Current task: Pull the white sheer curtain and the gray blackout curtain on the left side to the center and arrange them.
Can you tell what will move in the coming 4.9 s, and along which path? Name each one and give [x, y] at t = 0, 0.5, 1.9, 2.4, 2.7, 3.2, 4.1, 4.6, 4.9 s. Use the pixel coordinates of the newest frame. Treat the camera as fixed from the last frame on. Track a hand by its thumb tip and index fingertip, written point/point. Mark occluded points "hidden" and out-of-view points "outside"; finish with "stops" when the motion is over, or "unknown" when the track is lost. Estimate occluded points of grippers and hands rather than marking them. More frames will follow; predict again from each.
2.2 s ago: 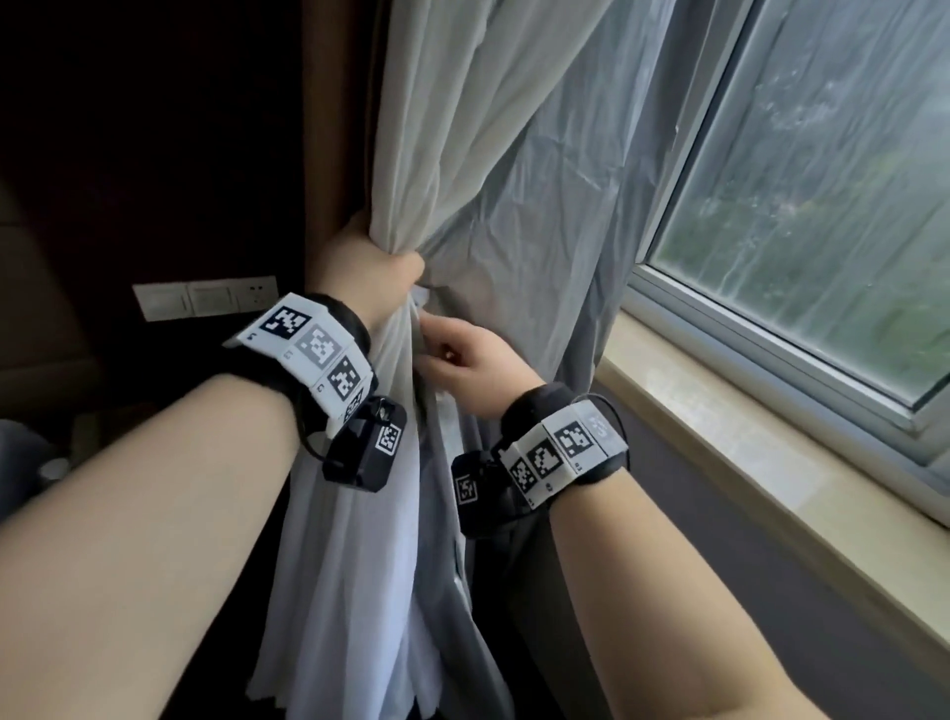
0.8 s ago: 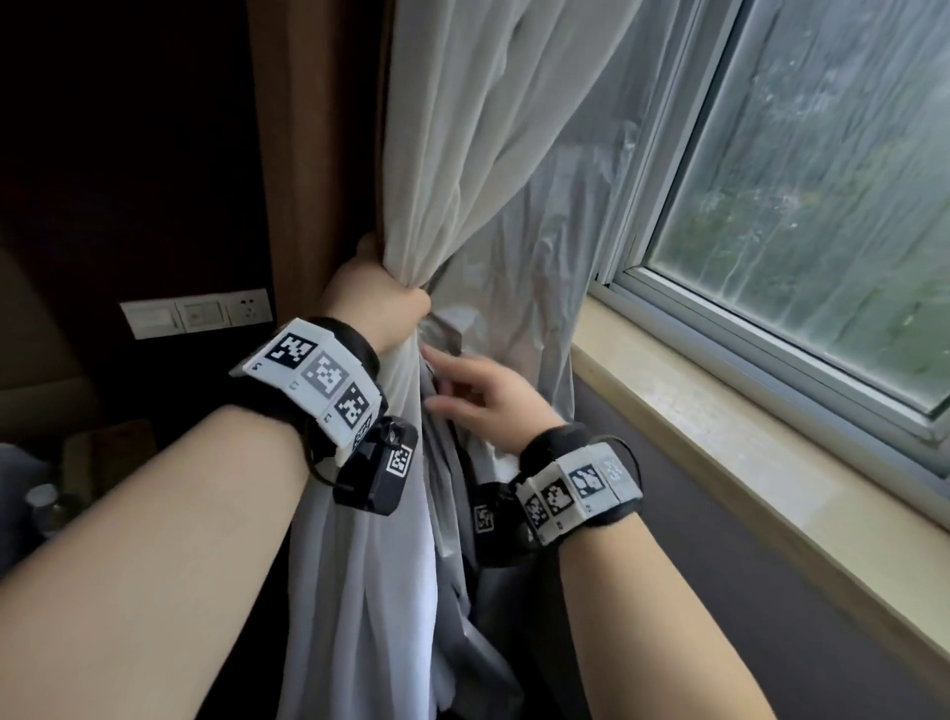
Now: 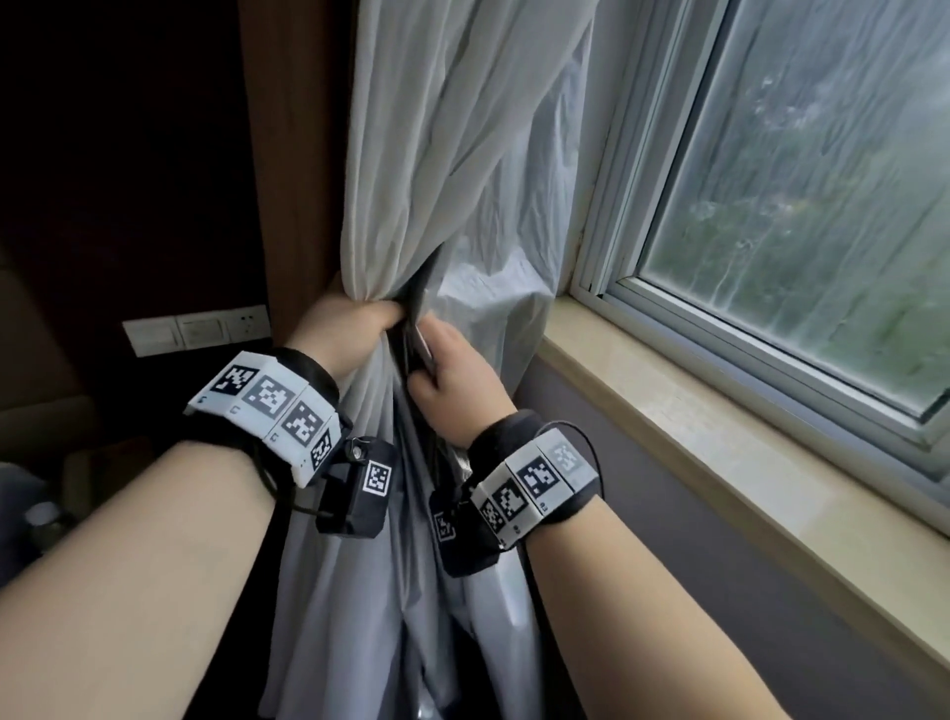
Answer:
white sheer curtain: [386, 260] [360, 253] [366, 245] [367, 250] [378, 246] [402, 260] [313, 250] [358, 242] [397, 253]
gray blackout curtain: [482, 304] [454, 309] [461, 308] [437, 327] [470, 326] [469, 331] [409, 322] [451, 325] [467, 327]
left hand: [414, 302]/[396, 293] [369, 284]/[344, 272] [384, 290]/[363, 279] [378, 292]/[359, 278] [375, 280]/[349, 251] [414, 287]/[370, 255] [326, 301]/[302, 285] [353, 281]/[322, 238] [397, 290]/[364, 249]
right hand: [424, 367]/[409, 334] [414, 370]/[404, 343] [375, 382]/[361, 344] [477, 314]/[486, 319] [522, 333]/[535, 325] [408, 405]/[401, 345] [448, 322]/[455, 321] [500, 325]/[499, 321] [434, 378]/[432, 364]

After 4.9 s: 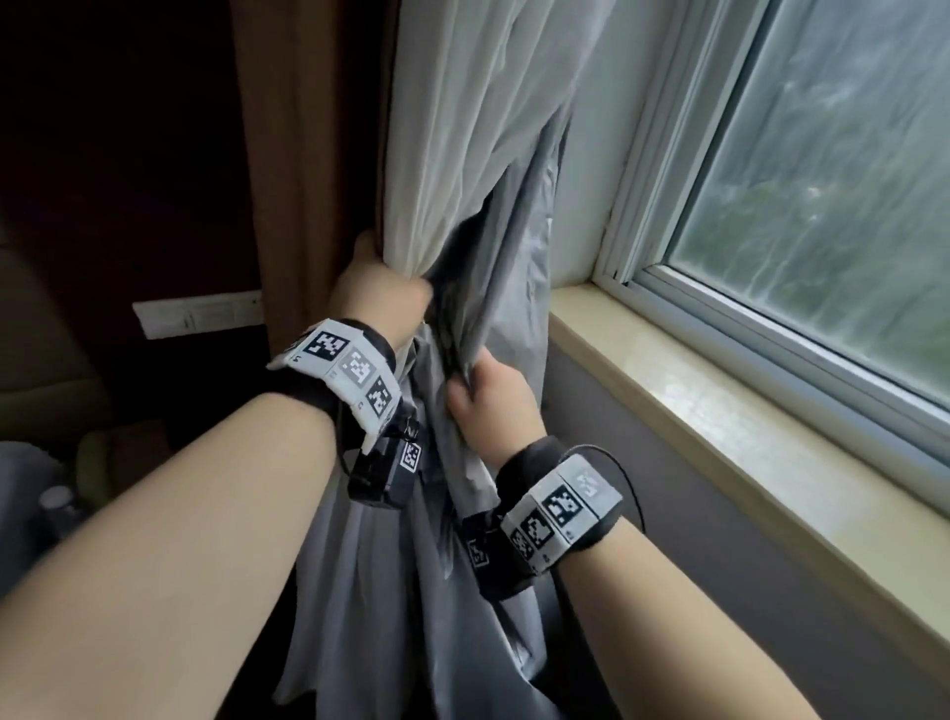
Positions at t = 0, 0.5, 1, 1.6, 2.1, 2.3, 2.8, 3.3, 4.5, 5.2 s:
white sheer curtain: [416, 238] [389, 238] [348, 233] [359, 238] [392, 244] [404, 249] [417, 252] [400, 254] [426, 254] [370, 251]
gray blackout curtain: [490, 319] [457, 315] [441, 308] [446, 315] [469, 331] [497, 301] [500, 340] [487, 354] [488, 328] [443, 345]
left hand: [415, 278]/[380, 233] [427, 276]/[382, 247] [365, 281]/[345, 271] [374, 292]/[354, 273] [398, 291]/[351, 245] [413, 294]/[371, 257] [427, 298]/[380, 256] [414, 300]/[382, 272] [449, 282]/[386, 250] [389, 294]/[351, 255]
right hand: [454, 374]/[452, 358] [399, 376]/[388, 350] [492, 286]/[527, 272] [500, 300]/[502, 308] [490, 321]/[494, 304] [463, 359]/[458, 326] [438, 430]/[430, 356] [534, 396]/[542, 371] [462, 387]/[460, 332] [476, 324]/[527, 297]

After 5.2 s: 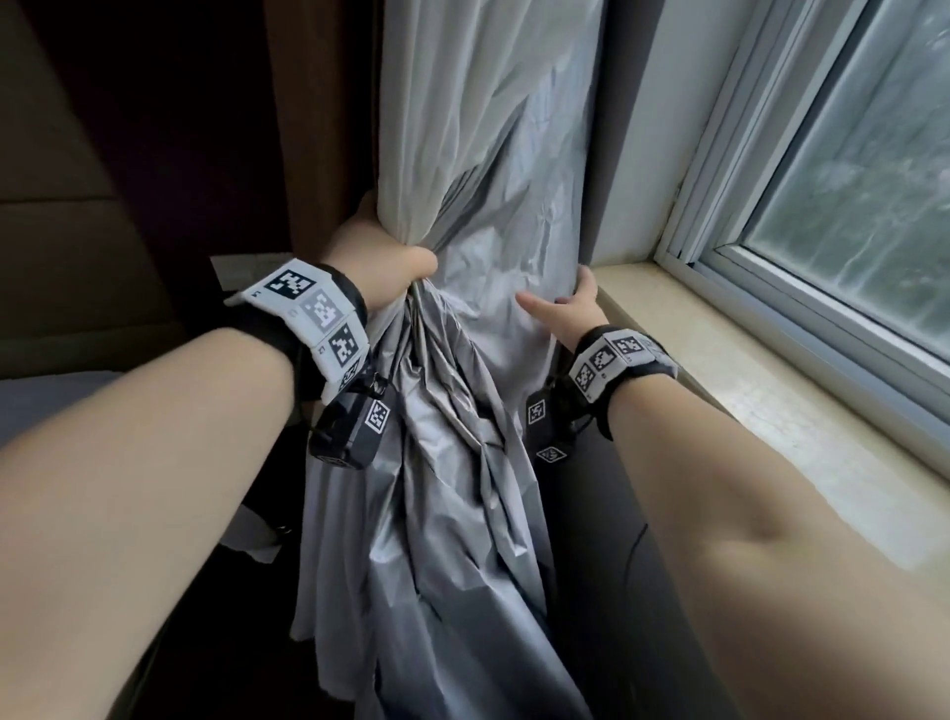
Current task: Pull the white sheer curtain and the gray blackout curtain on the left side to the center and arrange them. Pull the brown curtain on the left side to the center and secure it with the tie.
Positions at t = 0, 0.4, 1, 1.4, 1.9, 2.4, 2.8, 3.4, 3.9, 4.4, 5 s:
white sheer curtain: [413, 208] [411, 207] [450, 202] [478, 210] [469, 209] [499, 226] [590, 241] [703, 246] [660, 257] [687, 246] [719, 235]
gray blackout curtain: [482, 312] [479, 305] [523, 295] [552, 312] [534, 304] [499, 391] [546, 579] [609, 596] [536, 580] [501, 601] [560, 566]
brown curtain: [327, 171] [327, 171] [327, 171] [327, 171] [327, 171] [327, 171] [327, 171] [529, 246] [439, 232] [412, 209] [456, 210]
left hand: [427, 254]/[395, 212] [422, 248]/[388, 204] [453, 246]/[410, 194] [525, 250]/[452, 211] [471, 255]/[430, 200] [517, 281]/[495, 249] [568, 390]/[561, 313] [471, 268]/[437, 238] [507, 330]/[533, 279] [528, 388]/[572, 314] [416, 228]/[384, 210]
right hand: [519, 294]/[579, 270] [518, 299]/[514, 301] [558, 315]/[551, 309] [461, 376]/[455, 331] [578, 253]/[641, 245] [479, 309]/[524, 238] [488, 267]/[534, 255] [628, 290]/[638, 297] [576, 267]/[588, 281] [555, 294]/[580, 290] [598, 282]/[624, 267]

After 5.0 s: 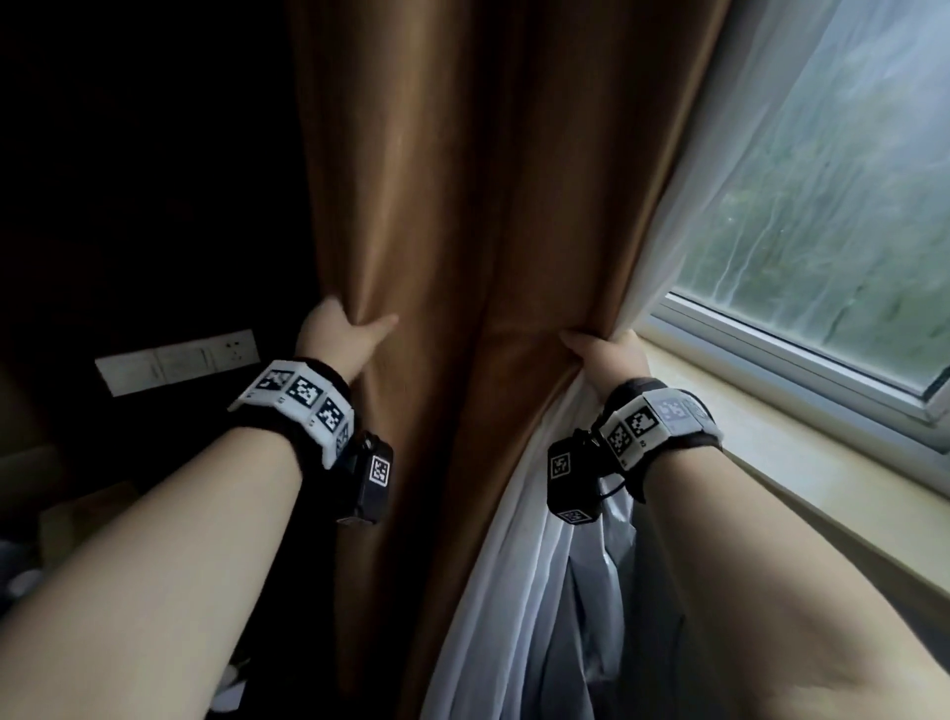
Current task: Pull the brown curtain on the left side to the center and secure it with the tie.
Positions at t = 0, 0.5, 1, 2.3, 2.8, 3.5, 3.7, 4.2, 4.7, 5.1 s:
white sheer curtain: [650, 282] [641, 283] [652, 282] [653, 270] [674, 273] [619, 263] [620, 262] [595, 253] [611, 260] [626, 263]
gray blackout curtain: [594, 594] [582, 594] [591, 553] [585, 535] [629, 535] [543, 510] [525, 502] [481, 498] [501, 512] [518, 513]
brown curtain: [475, 297] [490, 287] [489, 277] [509, 252] [556, 258] [416, 244] [410, 242] [402, 233] [417, 246] [413, 246]
left hand: [391, 307]/[348, 293] [519, 408]/[541, 361] [499, 404]/[519, 388] [549, 341]/[550, 331] [583, 372]/[594, 346] [384, 284]/[328, 248] [366, 268]/[330, 250] [482, 352]/[496, 293] [490, 387]/[523, 347] [404, 261]/[360, 230]
right hand: [563, 332]/[577, 315] [554, 307]/[566, 298] [578, 324]/[602, 307] [576, 311]/[582, 298] [574, 299]/[596, 290] [544, 297]/[570, 301] [542, 297]/[567, 303] [507, 265]/[533, 277] [516, 302]/[547, 307] [545, 301]/[572, 305]

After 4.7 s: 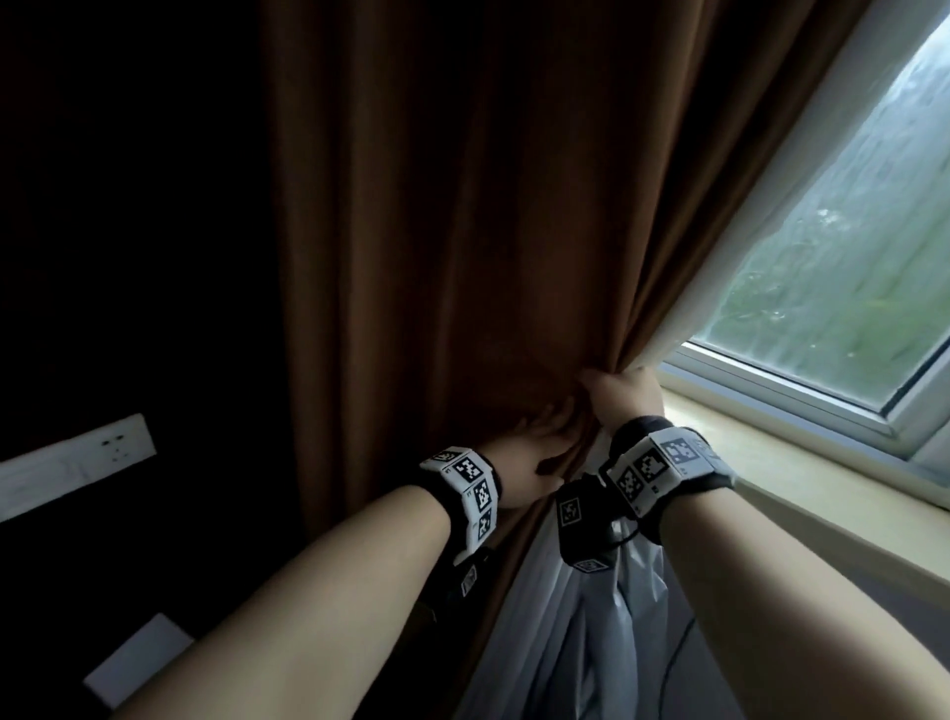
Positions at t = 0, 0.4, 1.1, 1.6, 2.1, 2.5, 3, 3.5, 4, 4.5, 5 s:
white sheer curtain: [683, 324] [684, 323] [667, 316] [653, 309] [624, 308] [634, 303] [633, 304] [620, 296] [623, 302] [635, 301] [635, 311]
gray blackout curtain: [616, 631] [621, 620] [598, 599] [597, 609] [577, 592] [581, 584] [589, 592] [576, 558] [580, 565] [580, 586] [591, 601]
brown curtain: [490, 327] [496, 333] [488, 319] [478, 325] [457, 323] [470, 312] [468, 304] [452, 303] [468, 312] [499, 296] [498, 303]
left hand: [558, 474]/[580, 420] [412, 325]/[345, 286] [545, 417]/[557, 374] [509, 433]/[520, 402] [336, 301]/[287, 288] [454, 352]/[442, 319] [526, 420]/[546, 390] [340, 303]/[273, 268] [336, 260]/[316, 277] [512, 402]/[527, 356] [516, 382]/[517, 383]
right hand: [576, 372]/[595, 370] [595, 365]/[613, 363] [586, 350]/[592, 341] [566, 359]/[582, 352] [552, 358]/[567, 352] [545, 347]/[572, 341] [516, 331]/[541, 335] [554, 345]/[576, 334] [562, 347]/[582, 340] [537, 324]/[569, 331] [538, 321]/[585, 342]

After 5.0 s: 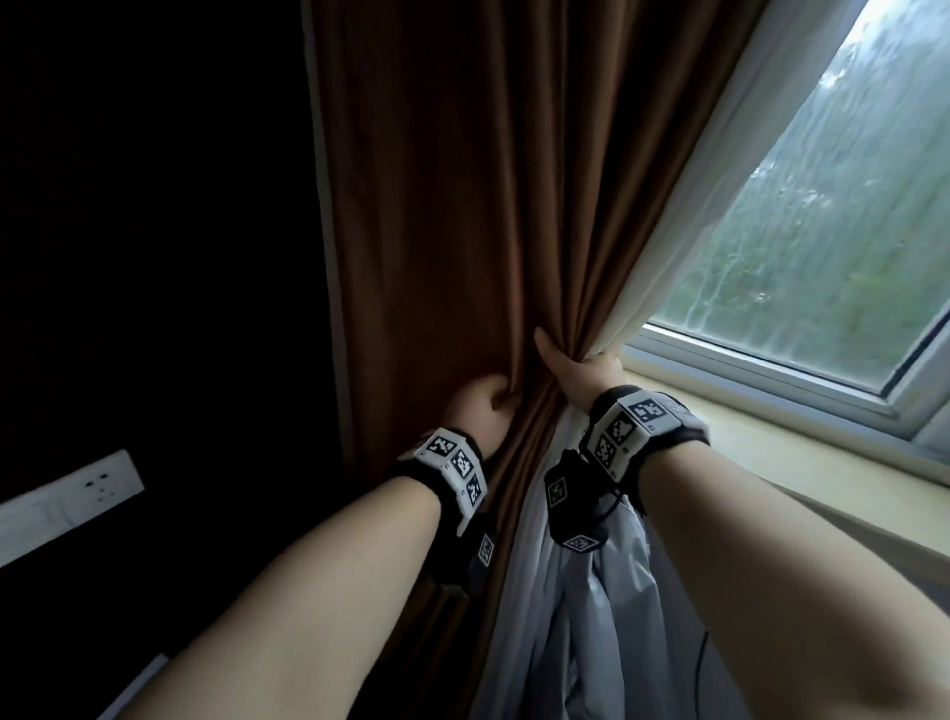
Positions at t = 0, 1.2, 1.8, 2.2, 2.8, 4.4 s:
white sheer curtain: [631, 312] [705, 284] [669, 292] [673, 286] [697, 273] [739, 169]
gray blackout curtain: [609, 616] [633, 565] [628, 584] [648, 588] [658, 577] [687, 609]
brown curtain: [490, 312] [533, 323] [552, 294] [564, 280] [590, 275] [619, 157]
brown fabric curtain tie: hidden hidden [484, 328] [484, 328] [487, 287] [686, 386]
left hand: [514, 393]/[515, 393] [412, 297]/[378, 293] [574, 381]/[565, 355] [577, 410]/[568, 383] [485, 283]/[491, 254] [708, 251]/[691, 274]
right hand: [533, 329]/[581, 345] [608, 354]/[609, 344] [572, 344]/[591, 338] [544, 342]/[561, 344] [605, 352]/[604, 340] [603, 374]/[583, 347]

